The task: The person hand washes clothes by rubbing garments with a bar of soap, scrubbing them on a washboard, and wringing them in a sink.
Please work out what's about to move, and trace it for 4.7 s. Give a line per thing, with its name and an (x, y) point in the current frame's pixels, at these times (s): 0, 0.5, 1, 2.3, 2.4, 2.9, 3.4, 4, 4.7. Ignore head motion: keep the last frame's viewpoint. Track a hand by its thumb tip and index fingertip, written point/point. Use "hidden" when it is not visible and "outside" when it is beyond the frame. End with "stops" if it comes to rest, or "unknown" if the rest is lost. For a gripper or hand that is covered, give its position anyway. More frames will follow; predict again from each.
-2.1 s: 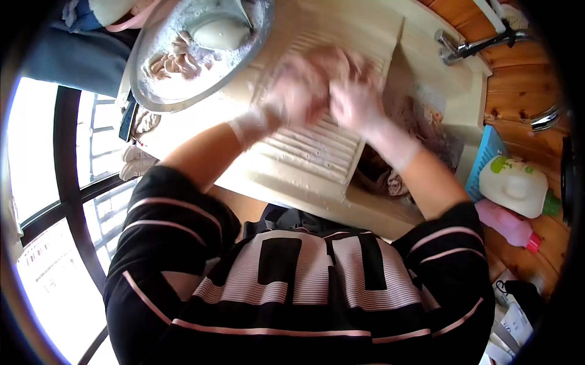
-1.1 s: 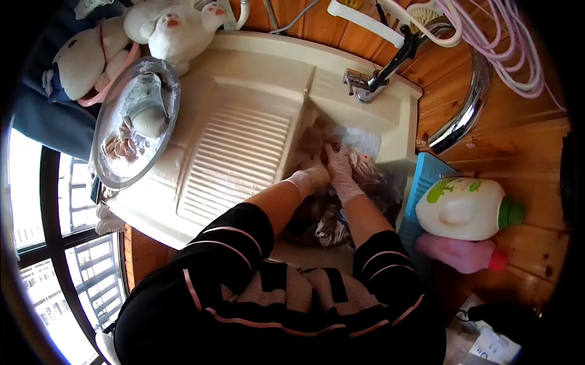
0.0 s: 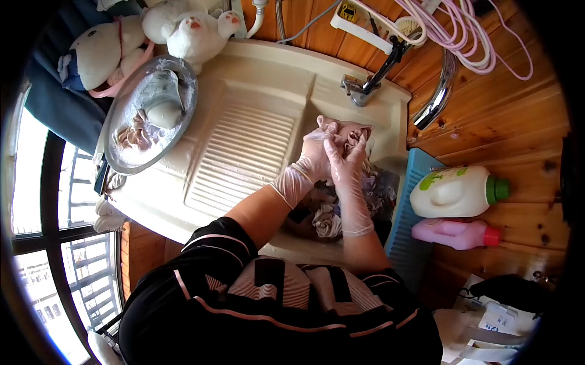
light pink garment: (346, 137) (328, 140) (318, 151) (344, 204) (343, 212) (334, 217) (329, 214) (325, 214) (329, 210)
left hand: (335, 123)/(340, 130) (319, 164)/(311, 157) (300, 147)/(317, 146) (310, 202)/(305, 169) (276, 197)/(275, 172) (111, 177)/(104, 178) (101, 164)/(98, 166) (96, 153)/(88, 151) (111, 155)/(106, 144)
right hand: (328, 140)/(361, 126) (329, 133)/(338, 125) (315, 152)/(316, 144) (366, 183)/(370, 168) (359, 192)/(367, 179) (333, 197)/(348, 187) (328, 206)/(339, 193) (321, 205)/(329, 195) (325, 207)/(332, 197)

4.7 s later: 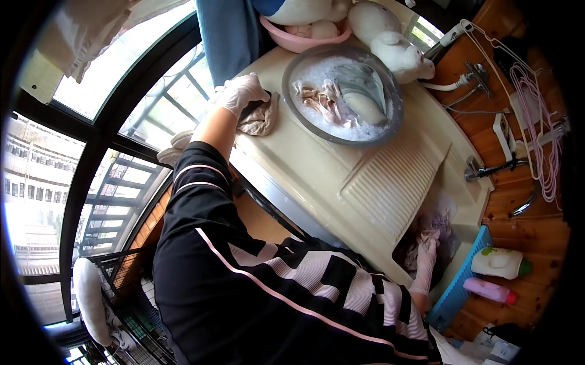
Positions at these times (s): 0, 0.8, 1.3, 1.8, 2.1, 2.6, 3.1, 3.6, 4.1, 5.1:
light pink garment: (421, 247) (421, 246) (421, 245) (420, 245) (420, 245) (430, 234) (434, 197) (425, 203) (453, 206) (483, 212)
left hand: (265, 99)/(256, 83) (265, 99)/(255, 84) (264, 99)/(252, 83) (264, 99)/(252, 82) (265, 99)/(251, 82) (273, 101)/(265, 76) (311, 117)/(304, 109) (436, 206)/(432, 206) (446, 181)/(453, 198) (482, 235)/(491, 214)
right hand: (421, 243)/(427, 238) (420, 244)/(428, 237) (421, 244)/(429, 237) (419, 243)/(426, 238) (419, 243)/(427, 237) (431, 234)/(437, 231) (438, 201)/(441, 198) (425, 198)/(421, 198) (458, 213)/(459, 206) (490, 217)/(489, 205)

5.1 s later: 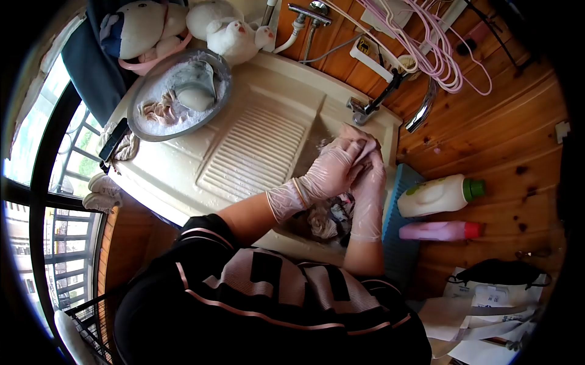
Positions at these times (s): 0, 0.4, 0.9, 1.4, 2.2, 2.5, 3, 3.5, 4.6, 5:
light pink garment: (356, 144) (349, 165) (345, 147) (345, 142) (177, 96) (193, 86) (193, 84) (192, 81) (185, 93) (185, 93)
dusty pink garment with straps: hidden hidden hidden hidden hidden hidden hidden (342, 186) (340, 197) (381, 164)
left hand: (365, 171)/(367, 142) (341, 143)/(344, 148) (334, 131)/(352, 148) (336, 132)/(346, 145) (182, 75)/(172, 72) (207, 99)/(193, 72) (196, 107)/(189, 94) (217, 82)/(214, 74) (295, 182)/(298, 166) (353, 209)/(357, 194)
right hand: (372, 147)/(367, 135) (362, 163)/(368, 146) (334, 159)/(351, 152) (343, 155)/(349, 153) (351, 179)/(353, 174) (329, 194)/(342, 173) (317, 194)/(328, 183) (343, 181)/(350, 174) (353, 194)/(353, 186) (415, 147)/(413, 132)

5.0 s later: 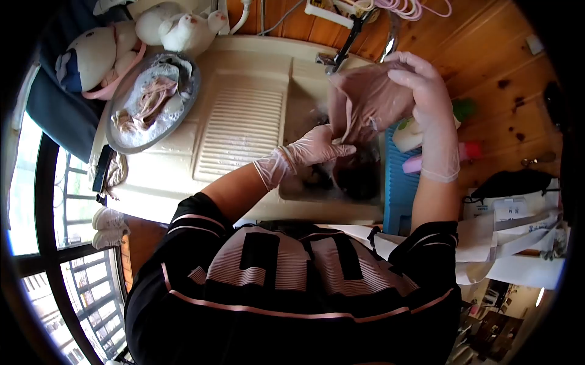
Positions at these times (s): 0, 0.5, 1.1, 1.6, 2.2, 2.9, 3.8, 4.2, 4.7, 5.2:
dusty pink garment with straps: (366, 100) (361, 70) (312, 82) (266, 28) (243, 137) (238, 144) (230, 138) (224, 134) stops
left hand: (352, 152)/(351, 138) (314, 87)/(296, 60) (298, 28)/(302, 19) outside (204, 162)/(224, 147) (300, 117)/(298, 109) (237, 97)/(237, 98) (245, 156)/(231, 131) (249, 159)/(236, 131) (252, 154)/(237, 126)
right hand: (393, 74)/(387, 61) (417, 27)/(414, 18) (352, 131)/(351, 118) (346, 126)/(343, 122) (296, 118)/(302, 91) (321, 118)/(316, 111) (345, 124)/(346, 122) (332, 192)/(335, 188) (305, 136)/(303, 134) (288, 141)/(290, 138)

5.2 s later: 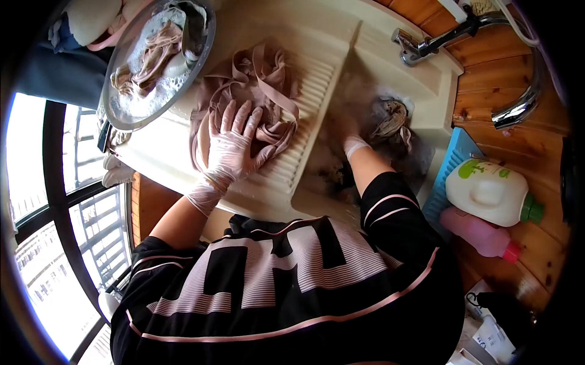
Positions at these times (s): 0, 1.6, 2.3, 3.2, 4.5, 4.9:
dusty pink garment with straps: (249, 100) (249, 100) (249, 100) (249, 100) (267, 123) (261, 117)
white bar of soap: hidden hidden hidden hidden (371, 130) (240, 124)
left hand: (271, 148)/(258, 108) (267, 148)/(255, 114) (266, 146)/(256, 113) (263, 146)/(255, 114) (243, 195)/(238, 181) (233, 192)/(232, 182)
right hand: (329, 119)/(332, 115) (339, 133)/(333, 132) (321, 133)/(316, 127) (331, 103)/(328, 97) (380, 96)/(382, 83) (239, 130)/(237, 109)

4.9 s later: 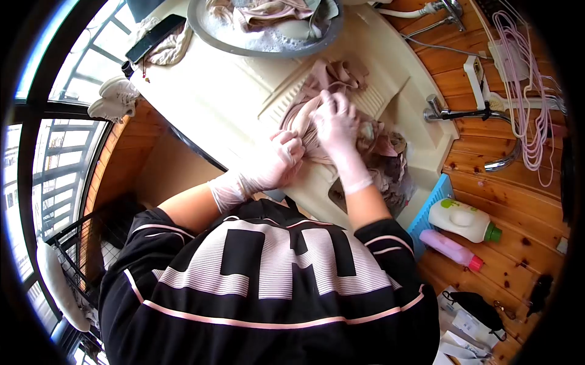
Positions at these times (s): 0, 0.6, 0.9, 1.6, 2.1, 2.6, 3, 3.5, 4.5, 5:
dusty pink garment with straps: (327, 111) (337, 114) (345, 120) (347, 112) (342, 116) (341, 127) (323, 111) (340, 122) (332, 122) (337, 117)
white bar of soap: (327, 108) (403, 154) (405, 158) (331, 108) (318, 125) (323, 142) (323, 142) hidden hidden hidden
left hand: (297, 162)/(302, 153) (314, 130)/(309, 101) (323, 142)/(334, 131) (306, 161)/(308, 152) (300, 171)/(299, 165) (303, 174)/(295, 170) (304, 174)/(310, 159) (318, 156)/(325, 144) (315, 149)/(317, 139) (317, 143)/(320, 133)
right hand: (316, 112)/(325, 95) (412, 140)/(410, 136) (415, 142)/(410, 137) (320, 109)/(324, 96) (323, 125)/(323, 113) (381, 110)/(390, 113) (319, 63)/(331, 50) (319, 109)/(334, 96) (335, 104)/(338, 104) (340, 102)/(346, 105)

